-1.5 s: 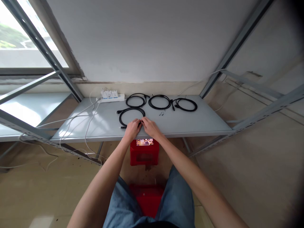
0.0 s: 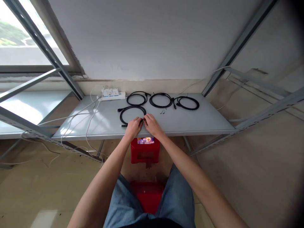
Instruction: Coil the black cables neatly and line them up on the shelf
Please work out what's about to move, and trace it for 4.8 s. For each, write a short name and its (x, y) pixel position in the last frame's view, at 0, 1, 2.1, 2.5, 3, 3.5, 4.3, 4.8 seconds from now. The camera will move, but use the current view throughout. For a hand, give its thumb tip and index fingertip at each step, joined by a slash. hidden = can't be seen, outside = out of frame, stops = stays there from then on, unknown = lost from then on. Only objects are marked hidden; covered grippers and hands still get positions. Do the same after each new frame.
right hand: (145, 120)/(142, 121) (143, 120)/(143, 120) (143, 119)/(143, 118) (143, 119)/(146, 115) (142, 119)/(146, 115) (144, 117)/(146, 119) stops

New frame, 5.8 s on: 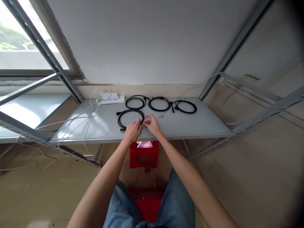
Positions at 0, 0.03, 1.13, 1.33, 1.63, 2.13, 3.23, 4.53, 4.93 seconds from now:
right hand: (142, 123)/(145, 117) (142, 123)/(145, 118) (141, 123)/(142, 119) (140, 122)/(141, 122) (140, 122)/(140, 123) (141, 121)/(142, 124) (141, 124)/(140, 124) (139, 124)/(140, 125) (139, 124)/(142, 125)

